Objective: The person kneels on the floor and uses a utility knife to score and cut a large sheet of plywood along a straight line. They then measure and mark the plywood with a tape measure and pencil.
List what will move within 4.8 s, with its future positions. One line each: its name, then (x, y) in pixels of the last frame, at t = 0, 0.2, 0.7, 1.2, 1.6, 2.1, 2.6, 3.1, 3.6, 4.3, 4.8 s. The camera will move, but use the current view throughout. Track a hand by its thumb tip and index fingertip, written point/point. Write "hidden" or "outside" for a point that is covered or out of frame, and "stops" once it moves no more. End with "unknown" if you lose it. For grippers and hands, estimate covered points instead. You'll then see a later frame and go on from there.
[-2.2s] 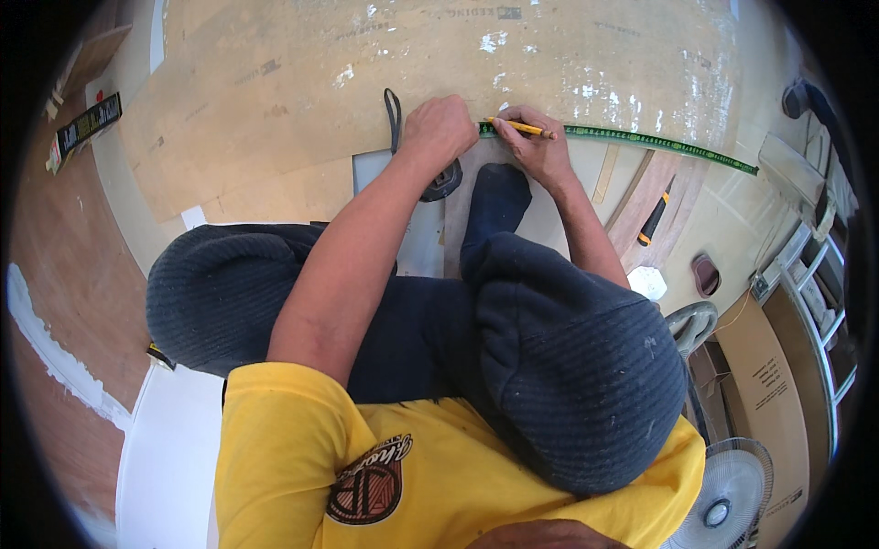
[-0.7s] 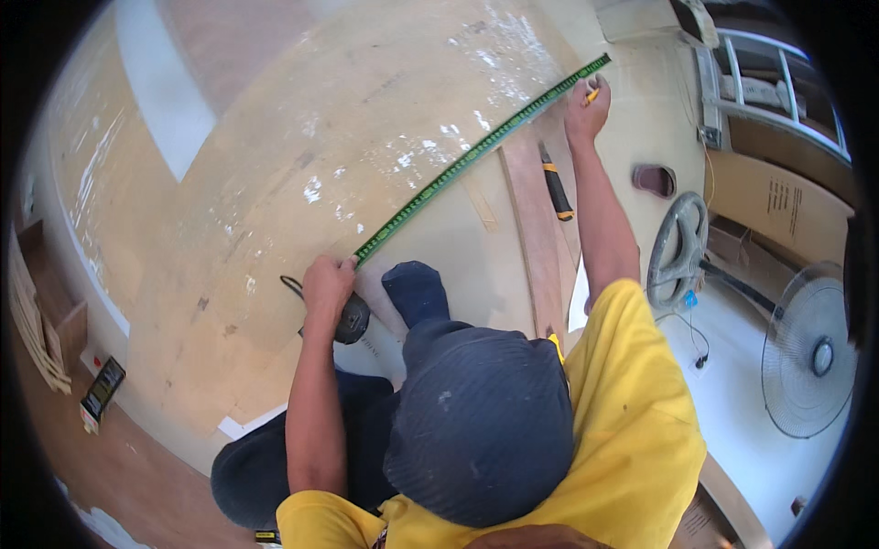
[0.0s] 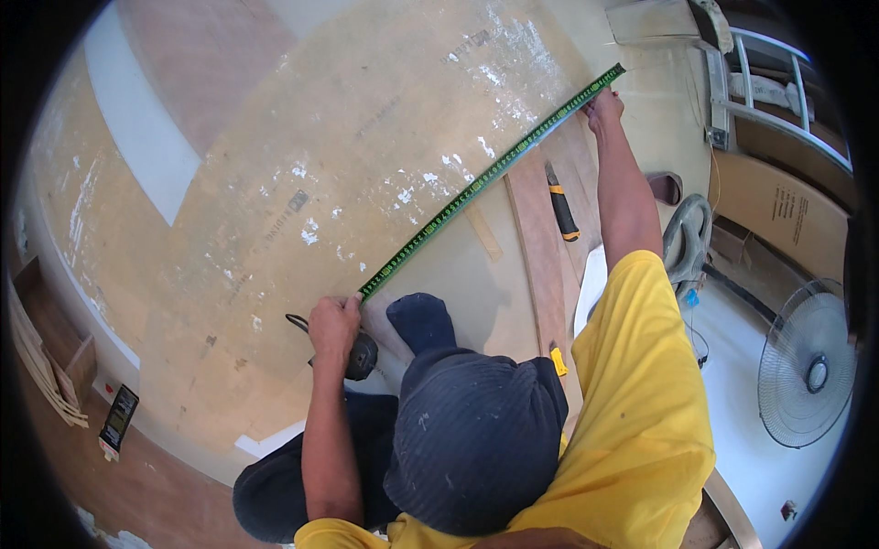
black tape measure with green blade: (360, 357) (359, 356) (358, 355) (374, 349) (377, 346) (374, 347) (374, 347) (373, 350) (318, 333) (259, 282) (256, 275)
left hand: (358, 297)/(348, 317) (357, 297)/(347, 318) (356, 297)/(347, 316) (360, 294)/(349, 310) (360, 294)/(352, 310) (360, 294)/(352, 309) (361, 294)/(351, 311) (361, 295)/(352, 312) (321, 270)/(318, 290) (248, 221)/(250, 246) (248, 216)/(246, 244)
right hand: (603, 78)/(601, 88) (621, 77)/(616, 85) (629, 68)/(628, 65) (642, 62)/(637, 60) (646, 61)/(641, 59) (644, 61)/(641, 60) (642, 62)/(640, 61) (635, 66)/(636, 66) (632, 49)/(634, 50) outside outside

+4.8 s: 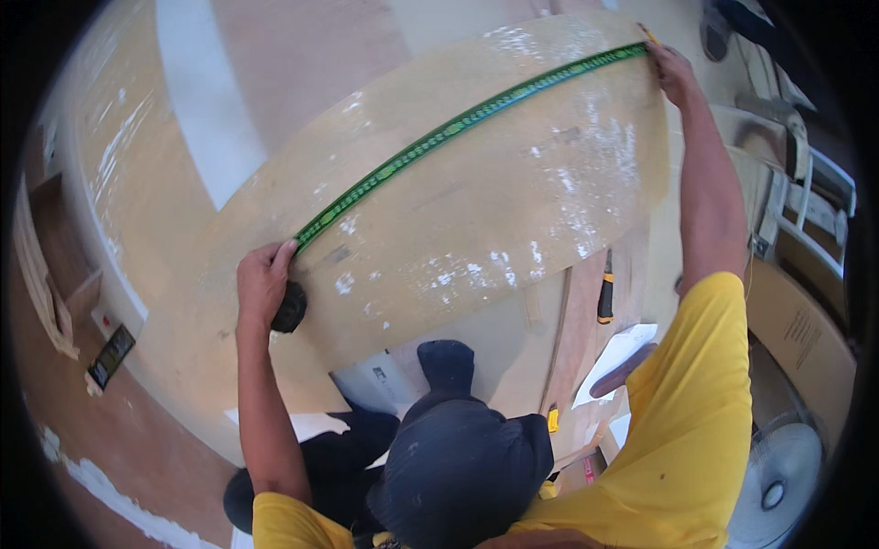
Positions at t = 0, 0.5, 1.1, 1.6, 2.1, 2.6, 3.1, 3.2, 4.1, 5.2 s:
black tape measure with green blade: (287, 306) (268, 299) (243, 283) (252, 278) (268, 269) (268, 254) (268, 258) (268, 258) (274, 252) (276, 245)
yellow pencil: (650, 36) (681, 47) (718, 50) (678, 26) (661, 43) (649, 48) (647, 37) (647, 38) (640, 39) (296, 143)
large thin plywood sheet: (385, 231) (390, 241) (402, 225) (389, 224) (383, 239) (374, 242) (360, 243) stops
left hand: (290, 243)/(283, 267) (277, 230)/(266, 261) (262, 216)/(255, 245) (266, 210)/(256, 238) (271, 203)/(259, 227) (265, 192)/(254, 216) (270, 197)/(259, 216) (270, 197)/(259, 217) (270, 195)/(256, 216) (276, 187)/(262, 198)
right hand: (642, 42)/(643, 46) (670, 45)/(673, 47) (705, 46)/(704, 43) (665, 26)/(675, 33) (646, 39)/(658, 47) (639, 44)/(652, 53) (639, 36)/(653, 47) (639, 36)/(653, 47) (635, 43)/(654, 50) (260, 172)/(277, 161)

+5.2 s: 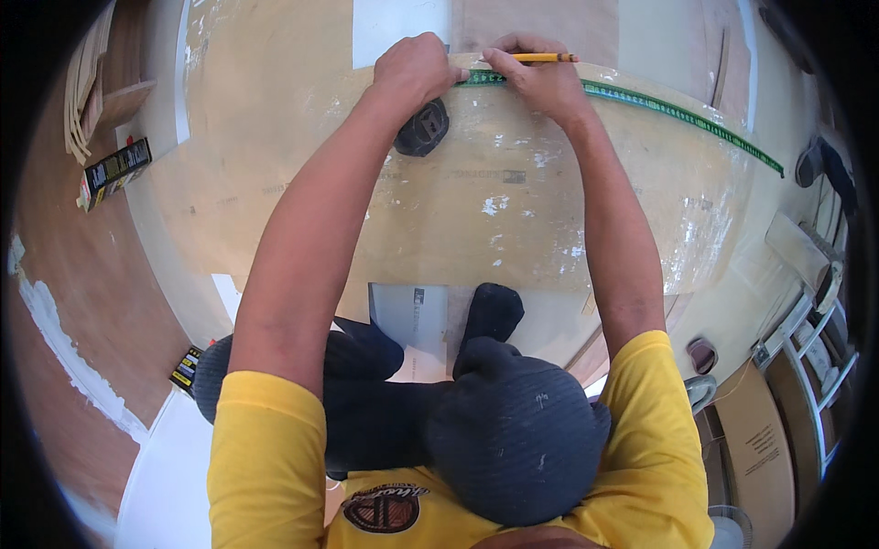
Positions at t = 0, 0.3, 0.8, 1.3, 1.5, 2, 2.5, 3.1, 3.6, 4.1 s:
black tape measure with green blade: (422, 128) (427, 127) (429, 124) (428, 124) (429, 124) (426, 123) (405, 125) (386, 123) (404, 128) (398, 121)
yellow pencil: (536, 58) (524, 62) (525, 61) (525, 62) (525, 58) (520, 59) (739, 203) hidden hidden hidden
large thin plywood sheet: (488, 172) (488, 172) (488, 172) (488, 172) (488, 172) (488, 172) (488, 172) (496, 187) (482, 190) (474, 188)
left hand: (464, 76)/(434, 74) (469, 75)/(435, 71) (463, 73)/(435, 65) (454, 69)/(435, 62) (453, 69)/(435, 64) (454, 69)/(433, 63) (452, 78)/(419, 69) (441, 75)/(409, 87) (451, 74)/(415, 78) (447, 76)/(420, 78)
right hand: (485, 54)/(494, 55) (485, 64)/(494, 62) (492, 63)/(497, 60) (489, 60)/(498, 57) (488, 62)/(498, 58) (488, 63)/(496, 68) (744, 180)/(744, 171) (750, 177)/(750, 179) (751, 170)/(756, 190) (757, 171)/(757, 187)

